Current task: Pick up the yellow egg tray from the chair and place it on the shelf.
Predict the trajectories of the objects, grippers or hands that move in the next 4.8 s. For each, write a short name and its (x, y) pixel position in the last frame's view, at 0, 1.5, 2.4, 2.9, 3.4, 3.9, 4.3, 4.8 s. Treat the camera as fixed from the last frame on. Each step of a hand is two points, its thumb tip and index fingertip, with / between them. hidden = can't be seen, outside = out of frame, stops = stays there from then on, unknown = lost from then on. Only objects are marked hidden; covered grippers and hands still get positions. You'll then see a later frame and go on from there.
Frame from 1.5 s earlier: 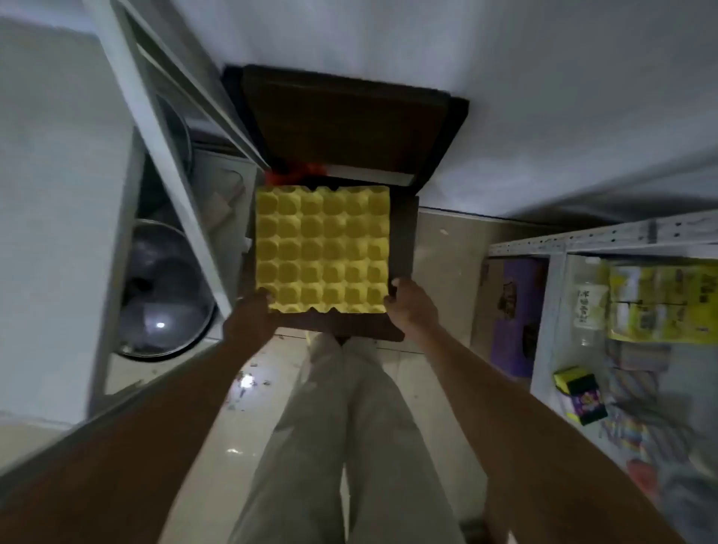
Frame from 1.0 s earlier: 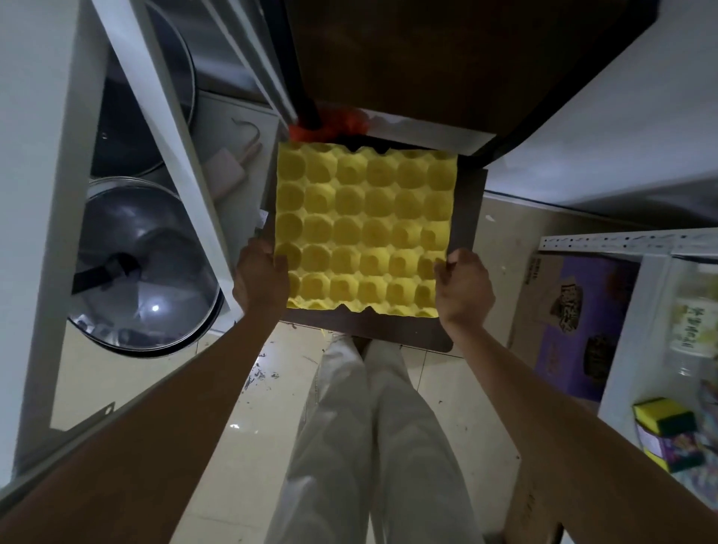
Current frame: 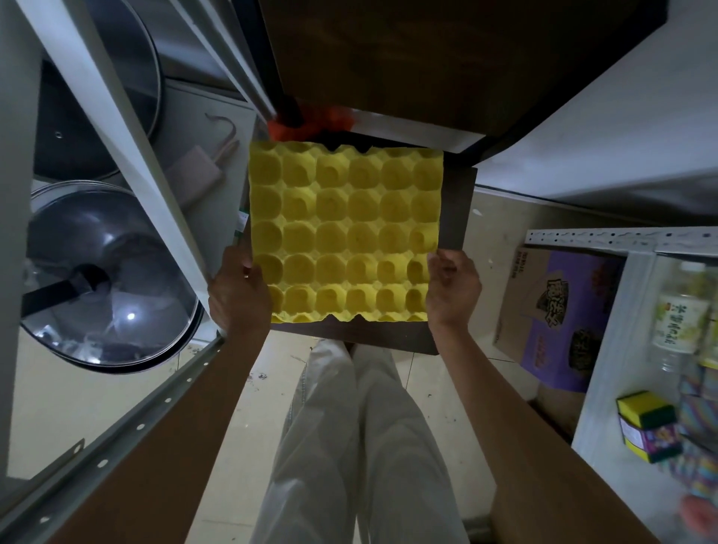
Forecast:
yellow egg tray: (346, 234) (670, 442) outside outside outside outside outside outside
left hand: (249, 269)/(252, 265) outside unknown
right hand: (433, 255)/(435, 258) outside outside outside outside outside outside outside

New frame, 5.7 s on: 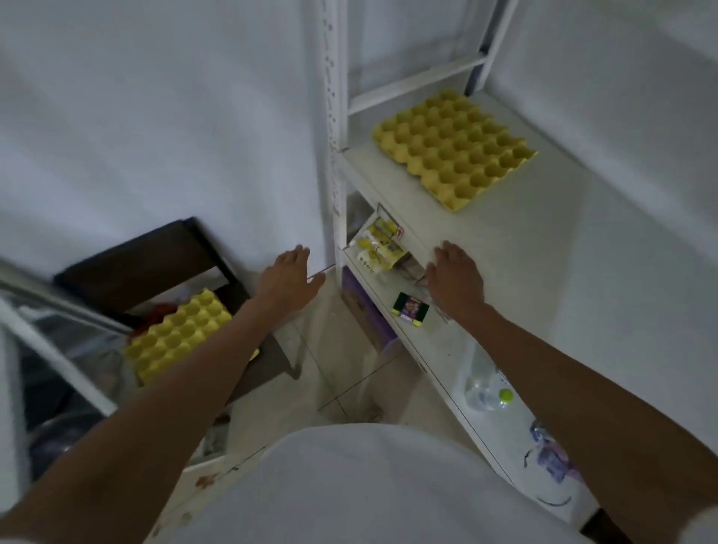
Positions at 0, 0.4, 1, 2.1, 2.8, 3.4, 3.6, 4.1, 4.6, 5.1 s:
yellow egg tray: (188, 339) (188, 339) (188, 339) (206, 351) (209, 352) (207, 348) (206, 350) (253, 325) (350, 343) (431, 392)
left hand: (323, 274)/(305, 250) (178, 444)/(157, 424) (164, 490)/(143, 470) (148, 394)/(151, 389) (144, 400)/(152, 397) (162, 394)/(156, 389) (155, 396)/(158, 392) (191, 345)/(188, 345) (289, 333)/(293, 335) (360, 344)/(355, 362)
right hand: (434, 266)/(442, 251) (294, 366)/(297, 347) (217, 404)/(224, 389) (240, 327)/(238, 327) (238, 321)/(237, 322) (235, 327)/(232, 320) (237, 329)/(237, 321) (296, 322)/(298, 315) (385, 386)/(388, 388) (517, 492)/(488, 485)

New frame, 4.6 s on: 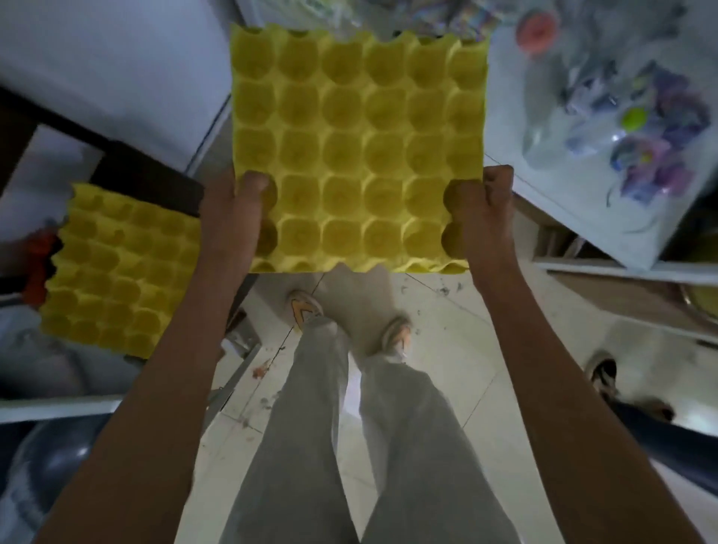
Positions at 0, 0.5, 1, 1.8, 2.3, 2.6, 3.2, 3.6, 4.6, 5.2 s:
yellow egg tray: (360, 154) outside hidden outside outside outside outside outside hidden hidden
left hand: (261, 178)/(268, 181) (534, 66)/(507, 142) outside outside outside outside outside outside outside (336, 333)/(275, 298)
right hand: (465, 188)/(476, 188) outside outside outside outside outside outside outside outside (510, 191)/(479, 107)

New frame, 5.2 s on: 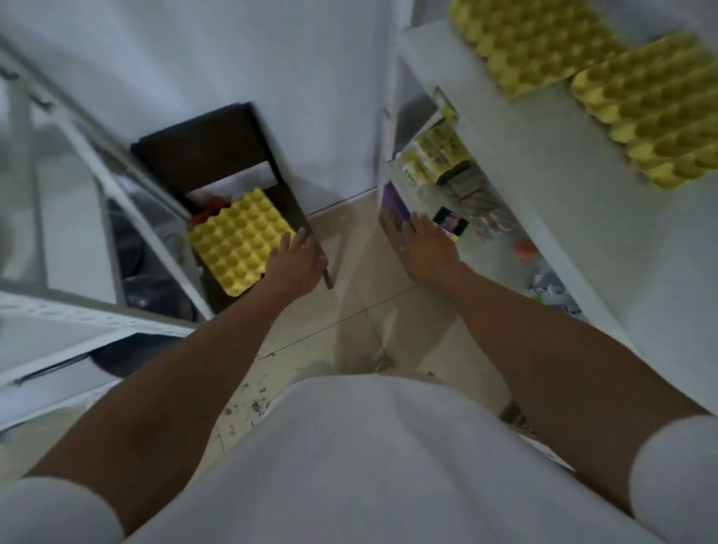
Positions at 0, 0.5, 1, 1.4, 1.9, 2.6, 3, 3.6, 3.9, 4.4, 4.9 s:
yellow egg tray: (242, 240) (242, 240) (242, 240) (242, 240) (251, 243) (256, 247) (252, 246) (294, 214) (364, 250) (444, 363) (498, 271)
left hand: (322, 260)/(311, 242) (240, 348)/(226, 329) (227, 304)/(221, 298) (235, 266)/(227, 261) (217, 271)/(210, 264) (220, 274)/(219, 275) (202, 267)/(202, 268) (230, 218)/(225, 216) (300, 220)/(297, 216) (386, 309)/(388, 306) (452, 195)/(453, 195)
right hand: (406, 249)/(412, 221) (303, 314)/(302, 290) (282, 272)/(285, 257) (288, 235)/(293, 227) (286, 225)/(289, 222) (285, 222)/(291, 222) (285, 224)/(288, 221) (330, 213)/(339, 209) (403, 281)/(413, 277) (494, 448)/(515, 449) (548, 334)/(550, 339)

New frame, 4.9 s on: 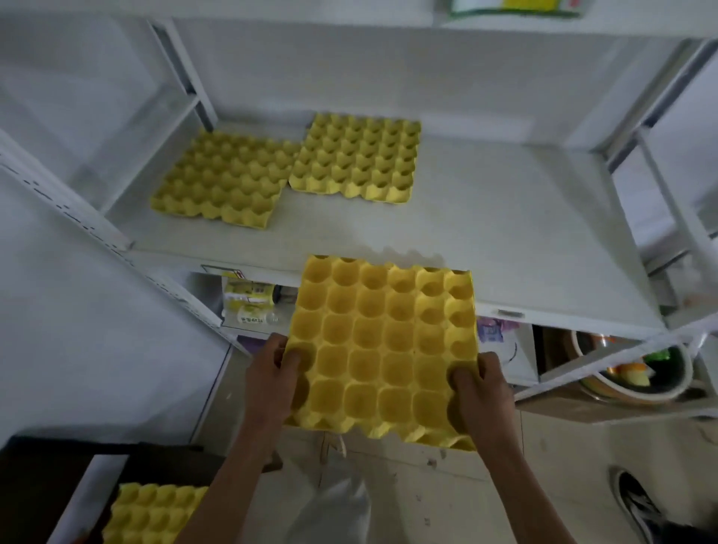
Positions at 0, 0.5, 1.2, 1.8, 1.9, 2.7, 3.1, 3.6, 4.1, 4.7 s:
yellow egg tray: (384, 347) (347, 265) (343, 253) (339, 252) (339, 252) (329, 251) stops
yellow egg tray: (154, 517) (154, 517) (154, 517) (154, 517) (154, 517) (154, 517) (154, 517) (154, 517) (154, 517) outside
left hand: (295, 348)/(297, 348) (264, 256)/(265, 256) (248, 218)/(246, 206) (266, 227)/(265, 217) (267, 228)/(265, 217) (216, 508)/(175, 505) outside outside outside outside
right hand: (461, 372)/(466, 375) (415, 264)/(412, 270) (401, 250)/(409, 256) (398, 252)/(402, 256) (398, 251)/(403, 256) (308, 375)/(292, 324) outside outside (183, 529)/(190, 520) (179, 491)/(178, 485)

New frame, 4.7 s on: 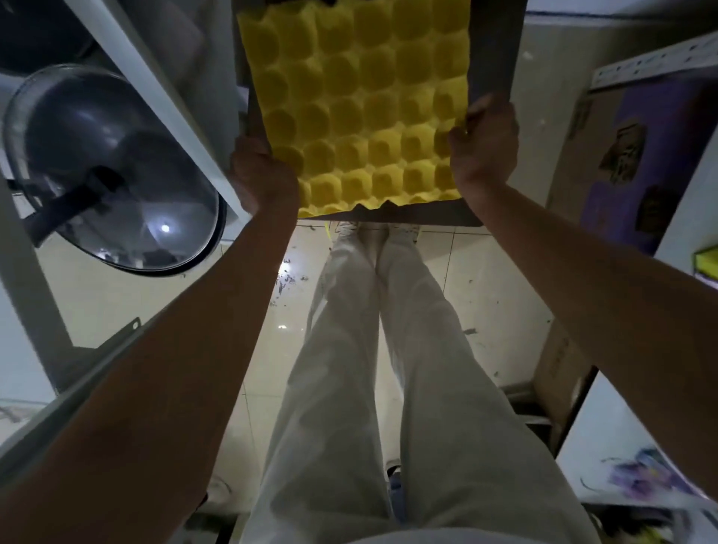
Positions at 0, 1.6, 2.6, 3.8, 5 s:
yellow egg tray: (361, 103) (537, 273) outside outside outside
left hand: (263, 168)/(272, 149) (433, 183)/(434, 150) outside outside outside
right hand: (464, 129)/(470, 116) (600, 337)/(615, 336) outside outside outside

